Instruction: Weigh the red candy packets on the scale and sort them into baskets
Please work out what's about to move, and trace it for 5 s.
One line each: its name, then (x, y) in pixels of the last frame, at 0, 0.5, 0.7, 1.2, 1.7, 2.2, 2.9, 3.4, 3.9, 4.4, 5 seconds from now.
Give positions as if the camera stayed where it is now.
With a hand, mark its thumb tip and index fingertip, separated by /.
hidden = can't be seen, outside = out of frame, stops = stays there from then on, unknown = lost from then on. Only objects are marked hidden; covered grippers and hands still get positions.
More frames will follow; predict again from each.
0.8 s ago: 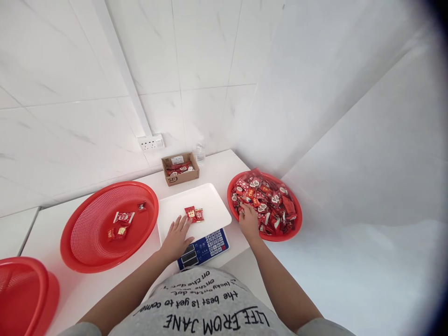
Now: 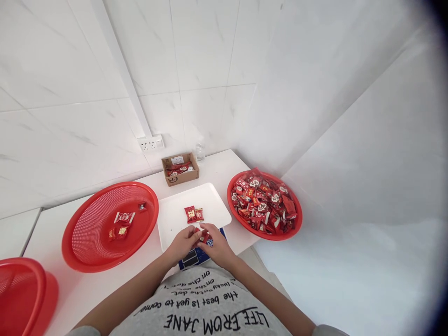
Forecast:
small red and white candy packet: (199, 215) (199, 215) (199, 215) (199, 215) (199, 215) (199, 215) (197, 215) (185, 224) (183, 225) hidden hidden
small dark red candy packet: (204, 235) (205, 241) (205, 243) (210, 229) (214, 219) (213, 218) (215, 218) (201, 230) (191, 232) (191, 228) (190, 228)
left hand: (204, 230)/(199, 238) (204, 230)/(200, 242) (203, 230)/(199, 241) (196, 231)/(197, 219) (191, 229)/(190, 215) (211, 238)/(214, 222) (217, 238)/(221, 221) (200, 244)/(205, 232) (192, 246)/(195, 234) (189, 242)/(194, 229) (188, 244)/(192, 230)
right hand: (201, 243)/(198, 225) (203, 234)/(207, 245) (203, 233)/(204, 245) (210, 223)/(205, 218) (222, 213)/(218, 207) (237, 208)/(236, 205) (236, 206)/(235, 209) (239, 209)/(239, 213) (240, 213)/(242, 218) (247, 231)/(243, 217) (251, 215)/(247, 210)

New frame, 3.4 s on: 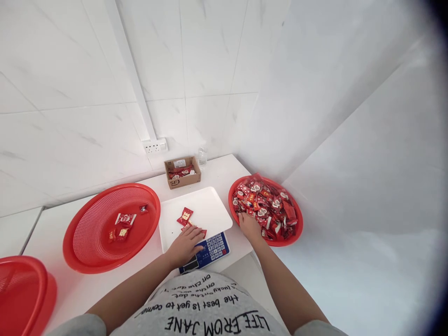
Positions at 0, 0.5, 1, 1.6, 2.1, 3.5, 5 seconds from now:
red candy packet with gold square: (185, 217) (185, 217) (185, 217) (185, 217) (185, 217) hidden (200, 212)
small dark red candy packet: (202, 232) (193, 235) (192, 231) (192, 231) hidden hidden hidden
red candy packet with white dots: hidden hidden hidden (252, 219) (198, 221) stops
left hand: (201, 247)/(206, 235) (193, 249)/(196, 237) (191, 245)/(195, 232) (189, 247)/(193, 233) (190, 248)/(195, 232) (201, 230)/(203, 217) (202, 225)/(204, 211)
right hand: (241, 213)/(240, 217) (241, 217)/(242, 223) (248, 235)/(244, 222) (253, 220)/(248, 215) (219, 212)/(221, 209) (245, 218)/(244, 212) (245, 218)/(243, 213)

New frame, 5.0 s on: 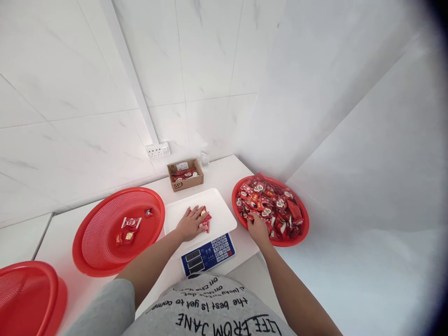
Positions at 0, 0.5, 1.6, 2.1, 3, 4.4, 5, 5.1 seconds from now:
red candy packet with white dots: (205, 225) hidden hidden (196, 219) hidden hidden hidden hidden
left hand: (206, 227)/(208, 213) (211, 233)/(208, 217) (203, 228)/(207, 214) (198, 223)/(192, 210) (202, 220)/(199, 209) (206, 225)/(202, 210) (205, 226)/(206, 214) (204, 219)/(198, 207)

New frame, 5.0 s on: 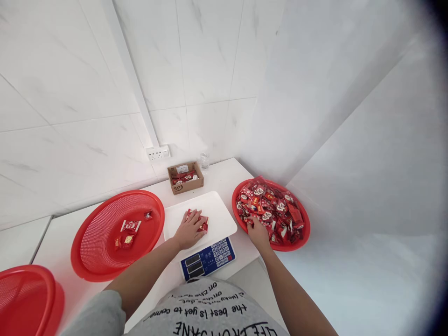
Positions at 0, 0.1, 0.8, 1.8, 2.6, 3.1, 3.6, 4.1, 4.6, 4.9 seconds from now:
red candy packet with gold square: (204, 224) (204, 224) (198, 228) (197, 227) (197, 227) (195, 233) stops
small red candy packet: hidden hidden hidden (204, 246) (239, 225) hidden hidden hidden hidden hidden
red plastic mesh basket: (118, 234) (118, 234) (118, 234) (118, 234) (118, 234) (118, 234) (118, 234) (114, 232) (110, 230) (107, 229)
left hand: (205, 229)/(207, 217) (204, 222)/(199, 210) (197, 225)/(194, 212) (208, 245)/(208, 251) (200, 241)/(201, 232) (193, 242)/(197, 232) (108, 249)/(83, 243) unknown
right hand: (250, 223)/(247, 219) (250, 223)/(247, 218) (250, 221)/(248, 217) (203, 252)/(201, 237) (237, 226)/(235, 221) (255, 226)/(253, 220) stops

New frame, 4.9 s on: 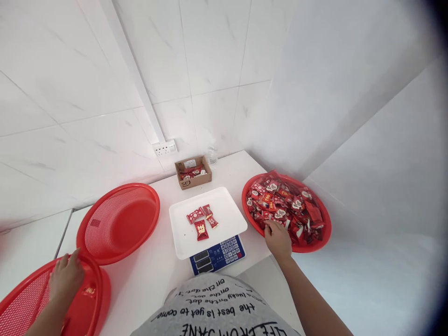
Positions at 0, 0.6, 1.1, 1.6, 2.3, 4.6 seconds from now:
red candy packet with gold square: (202, 230) (202, 230) (200, 228) (179, 215) (151, 198) (151, 198)
red candy packet with white dots: (195, 216) (195, 216) (195, 216) (195, 216) (179, 215) (138, 220)
red plastic mesh basket: (118, 224) (127, 218) stops
left hand: (84, 257)/(84, 247) (161, 231)/(160, 221) (201, 234)/(205, 226) (167, 213)/(166, 206) (177, 212)/(179, 212) (187, 232)/(178, 217)

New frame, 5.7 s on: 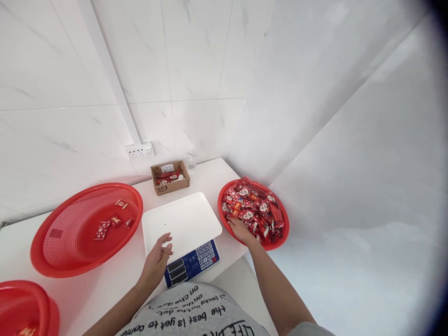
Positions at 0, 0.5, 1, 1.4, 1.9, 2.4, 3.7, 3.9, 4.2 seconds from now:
small red candy packet: hidden hidden hidden (219, 222) (180, 241) (180, 243) (179, 220) stops
orange-red candy packet: hidden hidden (233, 223) (223, 232) (199, 259) (199, 260) (187, 241) stops
left hand: (172, 244)/(171, 236) (170, 246)/(171, 237) (171, 248)/(172, 240) (181, 245)/(184, 241) (187, 241)/(188, 242) (186, 241)/(185, 246) (187, 242)/(184, 237) (186, 239)/(187, 243) (187, 240)/(184, 239)
right hand: (229, 221)/(226, 218) (226, 217)/(226, 216) (232, 214)/(231, 217) (219, 222)/(221, 223) (188, 244)/(192, 241) (189, 244)/(191, 247) (190, 241)/(190, 243) (191, 241)/(192, 245) (191, 241)/(188, 236)

